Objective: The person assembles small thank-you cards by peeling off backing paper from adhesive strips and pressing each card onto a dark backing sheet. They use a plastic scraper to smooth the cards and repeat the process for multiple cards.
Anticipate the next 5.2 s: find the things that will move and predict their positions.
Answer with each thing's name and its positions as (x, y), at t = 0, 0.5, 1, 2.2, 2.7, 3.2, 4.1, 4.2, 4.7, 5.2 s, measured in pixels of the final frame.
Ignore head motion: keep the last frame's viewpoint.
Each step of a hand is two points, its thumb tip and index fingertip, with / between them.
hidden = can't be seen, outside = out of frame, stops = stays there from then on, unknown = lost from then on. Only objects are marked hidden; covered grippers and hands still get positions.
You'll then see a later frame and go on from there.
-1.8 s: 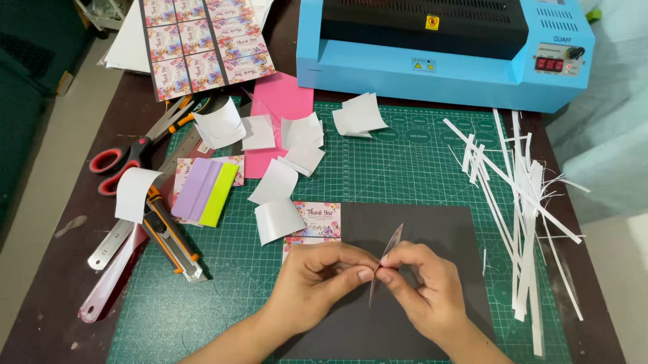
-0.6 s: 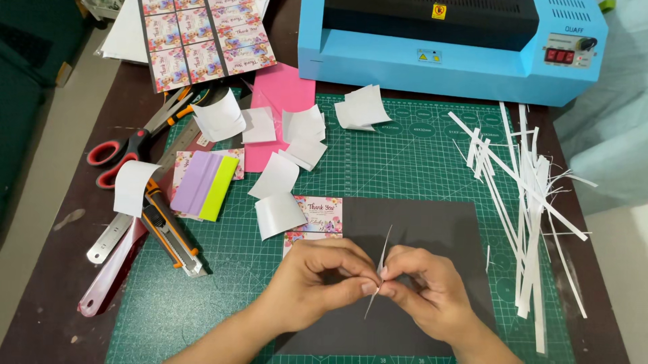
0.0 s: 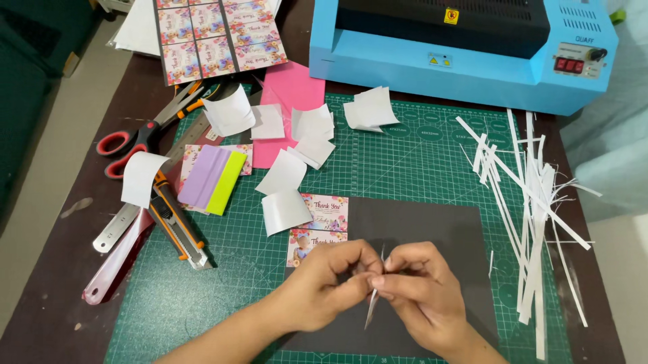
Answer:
floral thank-you card: (376, 287) (374, 287) (385, 278) (394, 274) (401, 254) (467, 226) (444, 231) (441, 233) (388, 248) (329, 305)
curled white backing paper: (286, 212) (286, 212) (286, 212) (286, 212) (286, 212) (274, 216) (285, 131) (283, 146) (291, 148) (291, 148)
curled white backing paper: (282, 173) (282, 173) (282, 173) (282, 173) (282, 173) (278, 175) (293, 123) (297, 118) (311, 131) (311, 131)
left hand: (378, 279)/(375, 285) (366, 258)/(368, 262) (383, 276)/(385, 269) (369, 243)/(393, 258) (382, 263)/(376, 238) (271, 196)/(260, 176) (285, 132)/(273, 117) (298, 122)/(285, 106) (218, 175)/(184, 169) (198, 172)/(170, 153)
right hand: (385, 286)/(376, 282) (392, 289)/(387, 292) (401, 271)/(402, 274) (404, 255)/(405, 247) (418, 248)/(410, 247) (488, 214)/(488, 204) (460, 221)/(458, 211) (460, 221)/(453, 212) (391, 235)/(391, 229) (320, 285)/(331, 304)

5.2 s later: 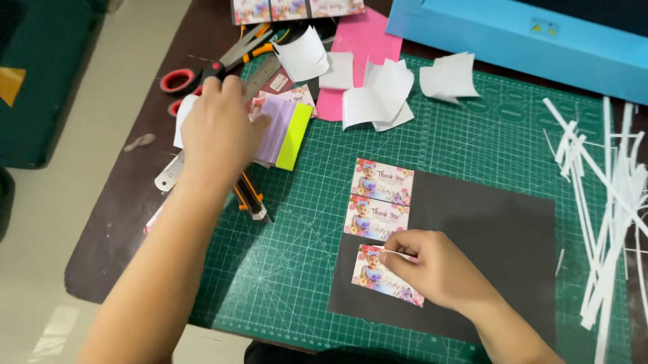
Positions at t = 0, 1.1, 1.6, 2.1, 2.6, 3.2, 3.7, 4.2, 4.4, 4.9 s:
floral thank-you card: (390, 275) (380, 272) (380, 272) (380, 272) (375, 261) stops
left hand: (266, 118)/(240, 94) (317, 258)/(324, 260) (318, 253)/(325, 258) (318, 252)/(325, 257) (320, 254)/(336, 251) (321, 262)/(342, 245) (323, 264)/(343, 244) (324, 264)/(342, 243) (324, 263)/(343, 242) (328, 257)/(344, 240)
right hand: (381, 254)/(393, 275) (373, 255)/(387, 271) (372, 256)/(384, 269) (372, 256)/(385, 271) (371, 258)/(383, 272) (371, 258)/(387, 271) stops

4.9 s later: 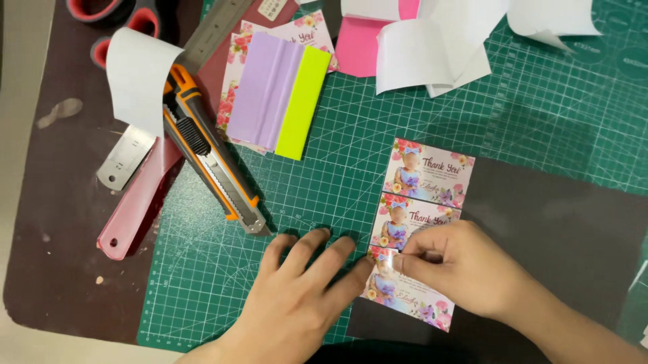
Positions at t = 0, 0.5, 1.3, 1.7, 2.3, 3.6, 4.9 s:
floral thank-you card: (408, 288) (407, 287) (399, 269) (391, 267) (382, 250) (381, 253) (401, 262)
purple and lime plastic scraper: (277, 95) (277, 95) (288, 75) (324, 258) (343, 262) (348, 256) (393, 260)
curled white backing paper: hidden hidden hidden hidden hidden (384, 276) (585, 248)
left hand: (347, 288)/(368, 261) (367, 285)/(372, 251) (323, 127)/(231, 21) (337, 275)/(312, 216) (345, 270)/(327, 232) (355, 261)/(329, 228) (400, 267)/(368, 237)
right hand: (391, 260)/(420, 285) (390, 259)/(419, 283) (448, 283)/(446, 252) (434, 295)/(436, 243) (387, 302)/(406, 264) (395, 283)/(395, 255) (591, 236)/(631, 215)

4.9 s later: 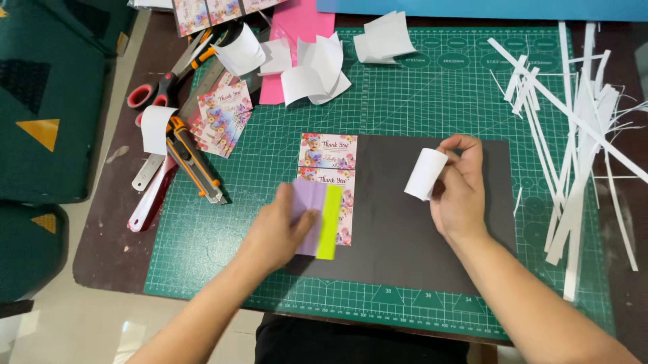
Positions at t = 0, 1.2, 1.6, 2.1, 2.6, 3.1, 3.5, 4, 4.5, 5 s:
floral thank-you card: (225, 105) (225, 105) (225, 105) (220, 105) (351, 76) (345, 111) (348, 110) (300, 128) (269, 125) (272, 128)
purple and lime plastic scraper: (315, 218) (243, 155) (249, 185) (239, 186) (239, 181) (239, 166) (239, 173) (216, 159) stops
curled white backing paper: (426, 174) (345, 124) (263, 114) stops
left hand: (314, 218)/(294, 205) (229, 144)/(235, 139) (247, 168)/(244, 166) (235, 166)/(238, 161) (233, 162)/(235, 162) (232, 150)/(232, 146) (232, 152)/(235, 156) (246, 117)/(253, 113) (261, 147)/(266, 115) (264, 141)/(265, 125)
right hand: (439, 169)/(449, 145) (365, 128)/(358, 119) (277, 91)/(281, 81) (239, 104)/(239, 81) (375, 71)/(376, 54) (366, 98)/(359, 84) (370, 97)/(368, 84) (334, 116)/(332, 99) (273, 142)/(279, 132) (280, 136)/(281, 137)

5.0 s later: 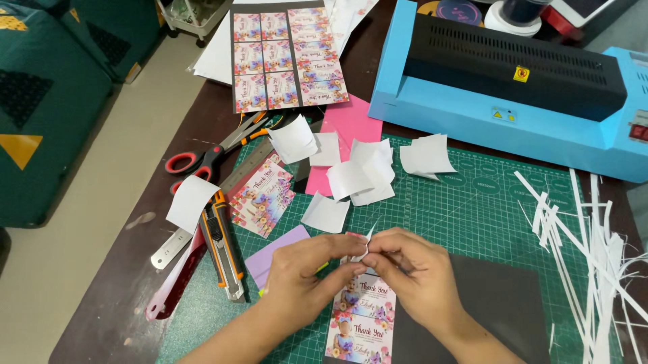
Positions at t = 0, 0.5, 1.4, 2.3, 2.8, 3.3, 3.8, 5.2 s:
floral thank-you card: (364, 250) (372, 250) (373, 258) (377, 257) (357, 290) (355, 280) (369, 275) (371, 261)
left hand: (361, 267)/(364, 250) (359, 265)/(364, 265) (362, 274)/(363, 279) (363, 280)/(362, 277) (352, 266)/(354, 279) (345, 250)/(347, 262) (361, 265)/(350, 254) (368, 268)/(354, 276)
right hand: (368, 257)/(366, 256) (365, 271)/(368, 267) (363, 280)/(374, 277) (366, 280)/(369, 276) (362, 288)/(356, 274) (382, 278)/(373, 277) (392, 274)/(387, 271) (378, 264)/(382, 250)

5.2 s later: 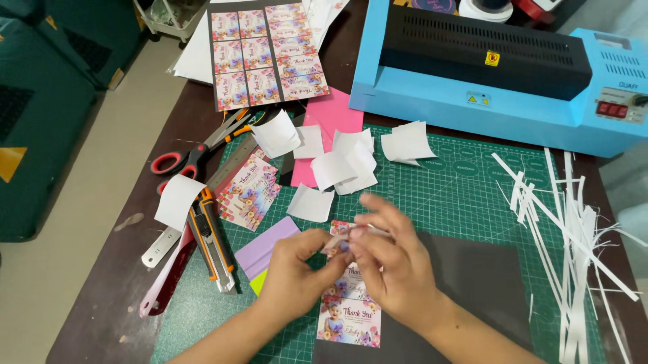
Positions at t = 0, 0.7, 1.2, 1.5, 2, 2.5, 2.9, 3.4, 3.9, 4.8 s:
floral thank-you card: (349, 246) (459, 265) (425, 268) (416, 264) (415, 267) (415, 268) (414, 268) (412, 258) stops
left hand: (349, 254)/(336, 263) (395, 355)/(404, 307) (400, 335)/(396, 339) (400, 316)/(398, 311) (372, 269)/(375, 257) (368, 271)/(376, 256) (369, 268)/(375, 255) (372, 269)/(385, 252) (375, 279)/(386, 258) (369, 270)/(384, 261)
right hand: (355, 248)/(356, 233) (459, 258)/(462, 266) (416, 260)/(437, 265) (411, 255)/(434, 259) (408, 256)/(432, 262) (408, 258)/(435, 262) (407, 258)/(438, 261) (406, 256)/(433, 261) (406, 255)/(433, 261) (406, 253)/(437, 256)

